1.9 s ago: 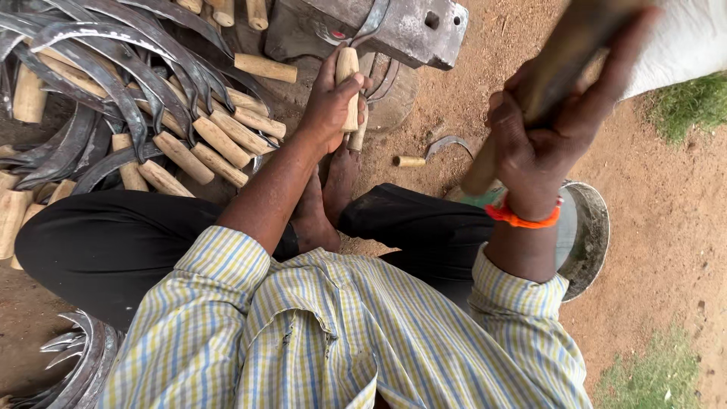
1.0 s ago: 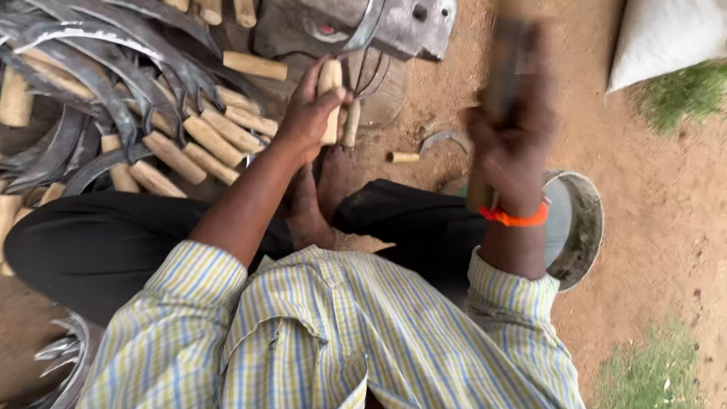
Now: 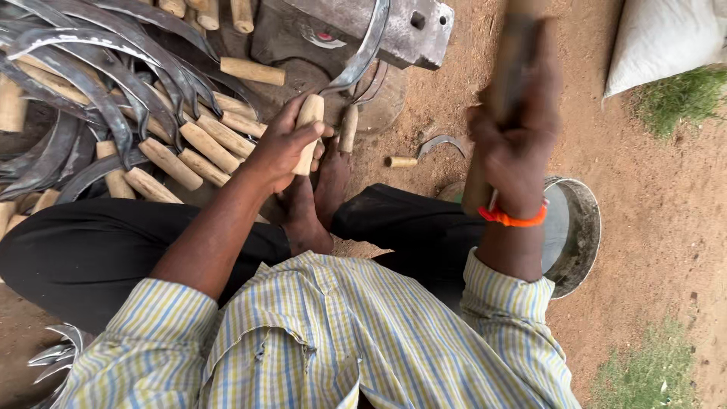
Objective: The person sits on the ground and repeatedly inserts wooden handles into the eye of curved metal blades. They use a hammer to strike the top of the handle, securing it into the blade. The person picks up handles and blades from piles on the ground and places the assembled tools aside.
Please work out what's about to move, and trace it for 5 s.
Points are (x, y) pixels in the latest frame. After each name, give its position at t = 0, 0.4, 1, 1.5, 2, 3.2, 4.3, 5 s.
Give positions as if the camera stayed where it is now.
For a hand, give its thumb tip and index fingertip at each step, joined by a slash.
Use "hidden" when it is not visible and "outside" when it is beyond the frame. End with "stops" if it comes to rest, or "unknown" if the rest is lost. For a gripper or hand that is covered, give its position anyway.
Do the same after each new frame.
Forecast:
hammer with wooden handle: (508, 74) (477, 81) (518, 68) (518, 72) (465, 62) (435, 61) (400, 58) (525, 55)
sickle with wooden handle: (341, 82) (343, 82) (350, 67) (346, 92) (340, 116) (324, 46) (316, 33) (328, 38)
left hand: (322, 124)/(314, 91) (323, 126)/(316, 93) (331, 111)/(323, 81) (318, 132)/(318, 106) (304, 156)/(313, 140) (313, 132)/(298, 84) (263, 89)/(297, 63) (272, 101)/(301, 76)
right hand: (469, 123)/(515, 51) (460, 118)/(498, 45) (465, 119)/(534, 57) (473, 107)/(538, 50) (460, 89)/(516, 18) (426, 126)/(455, 65) (425, 98)/(453, 32) (457, 98)/(512, 48)

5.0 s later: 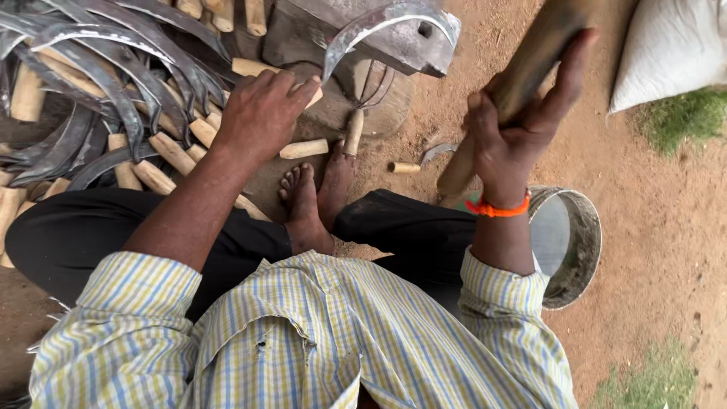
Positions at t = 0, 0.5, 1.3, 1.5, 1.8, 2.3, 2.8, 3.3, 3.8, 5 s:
hammer with wooden handle: (528, 68) (492, 64) (507, 74) (484, 80) (506, 76) (445, 83) (454, 91) (410, 45) (446, 45) (430, 92)
sickle with wooden handle: (338, 45) (331, 52) (314, 68) (315, 72) (300, 77) (288, 83) (316, 89) (346, 88) (350, 77) (357, 40)
left hand: (281, 103)/(311, 81) (283, 119)/(304, 95) (275, 144)/(291, 115) (280, 151)/(291, 121) (269, 161)/(281, 129) (255, 162)/(270, 129) (288, 150)/(286, 115) (314, 138)/(321, 125) (324, 122)/(329, 108) (347, 104)/(332, 63)
right hand: (462, 108)/(516, 61) (450, 112)/(491, 53) (476, 113)/(530, 58) (466, 115)/(518, 55) (468, 113)/(517, 48) (446, 139)/(470, 70) (437, 144)/(462, 86) (419, 90)/(428, 11) (437, 93)/(459, 19) (417, 133)/(447, 76)

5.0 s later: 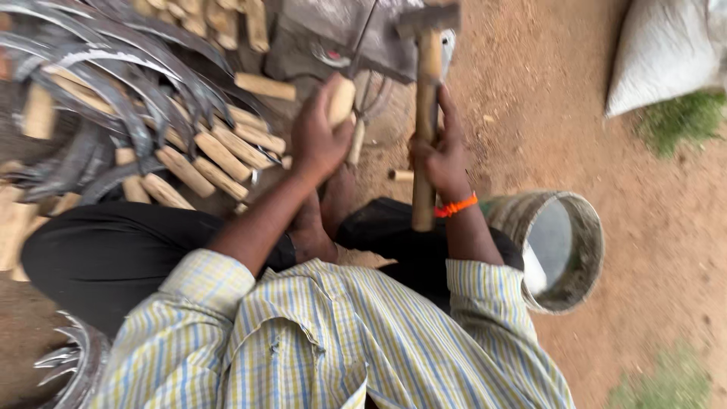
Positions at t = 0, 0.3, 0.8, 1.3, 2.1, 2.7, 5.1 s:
hammer with wooden handle: (427, 102) (425, 107) (425, 107) (425, 107) (488, 90) (428, 85) hidden
sickle with wooden handle: (356, 55) (349, 62) (347, 61) (341, 58) (295, 89) (299, 69) outside
left hand: (348, 116)/(333, 77) (343, 135)/(326, 95) (343, 136)/(326, 95) (337, 128)/(320, 87) (264, 158)/(279, 134) (271, 152)/(277, 120) outside
right hand: (416, 142)/(443, 87) (438, 127)/(448, 104) (531, 218)/(520, 230) (377, 216)/(368, 199) (453, 118)/(514, 76) (405, 136)/(440, 72) unknown

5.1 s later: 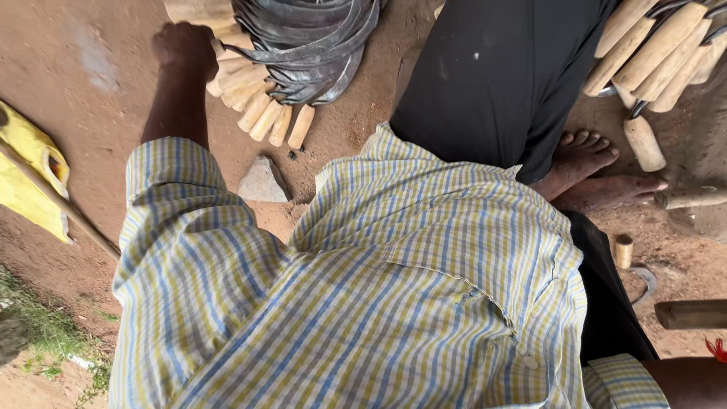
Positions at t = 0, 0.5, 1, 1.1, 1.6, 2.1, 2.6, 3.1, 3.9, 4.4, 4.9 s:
left hand: (210, 65)/(209, 43) (286, 43)/(263, 18) outside outside outside outside outside outside outside outside outside

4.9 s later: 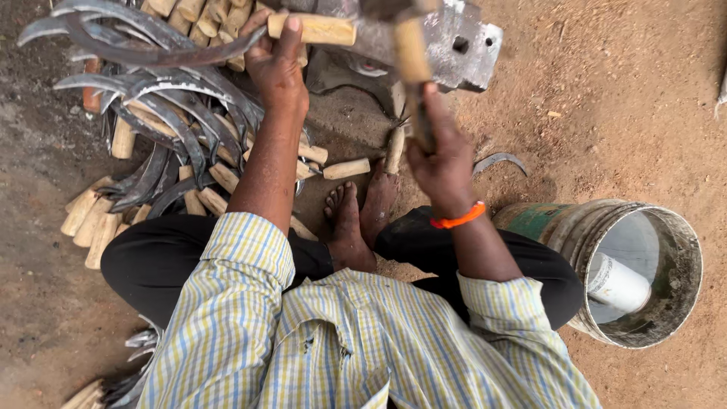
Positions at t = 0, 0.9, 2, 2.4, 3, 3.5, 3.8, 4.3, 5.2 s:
hammer with wooden handle: (416, 74) (413, 67) (393, 71) (414, 70) (416, 67) (417, 70) (417, 70) (514, 99) (565, 70)
sickle with wooden handle: (231, 50) (227, 52) (231, 2) outside (370, 24) (351, 15) (331, 9) (344, 86) (409, 101)
left hand: (292, 23)/(274, 7) (289, 26)/(263, 4) outside outside (384, 30)/outside (377, 10)/outside (375, 57)/outside (391, 3)/(379, 25) (445, 36)/(437, 18)
right hand: (417, 141)/(434, 89) (414, 120)/(428, 80) (393, 132)/(408, 77) (414, 135)/(428, 74) (406, 129)/(434, 74) (404, 129)/(434, 75) (402, 128)/(433, 76) (482, 131)/(559, 89) (532, 107)/outside

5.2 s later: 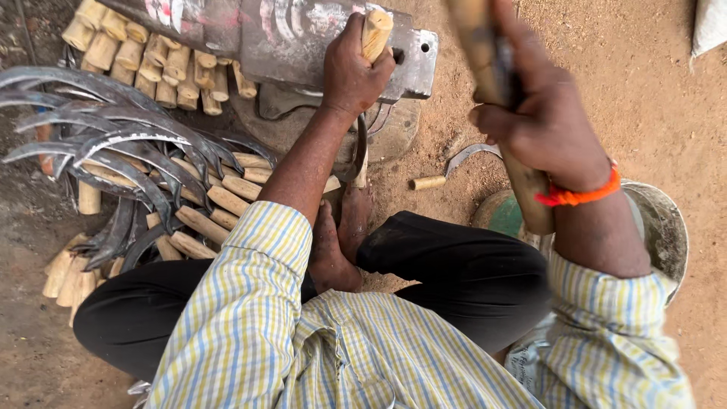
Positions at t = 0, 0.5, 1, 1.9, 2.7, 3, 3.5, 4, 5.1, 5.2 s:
hammer with wooden handle: (491, 74) (446, 95) (436, 124) (437, 116) (426, 111) (475, 100) (440, 98) (417, 97) (515, 80) (453, 98)
sickle with wooden handle: (363, 114) (359, 112) (346, 111) (322, 110) (309, 123) (312, 117) (320, 109) (333, 95) (350, 79) (351, 79)
left hand: (387, 44)/(375, 28) (394, 31)/outside (98, 93)/(46, 53) (328, 178)/(326, 159) (301, 213)/(293, 178) (299, 206)/(293, 171) (304, 196)/(297, 159) (309, 178)/(306, 137) (325, 155)/(325, 114) (327, 152)/(327, 113)
right hand: (469, 113)/outside (438, 140)/(469, 65) (427, 149)/(447, 90) (429, 147)/(448, 85) (425, 132)/(423, 69) (449, 107)/(506, 61) (436, 113)/(441, 64) (440, 132)/(418, 62) (474, 124)/(541, 79) (442, 106)/(466, 61)

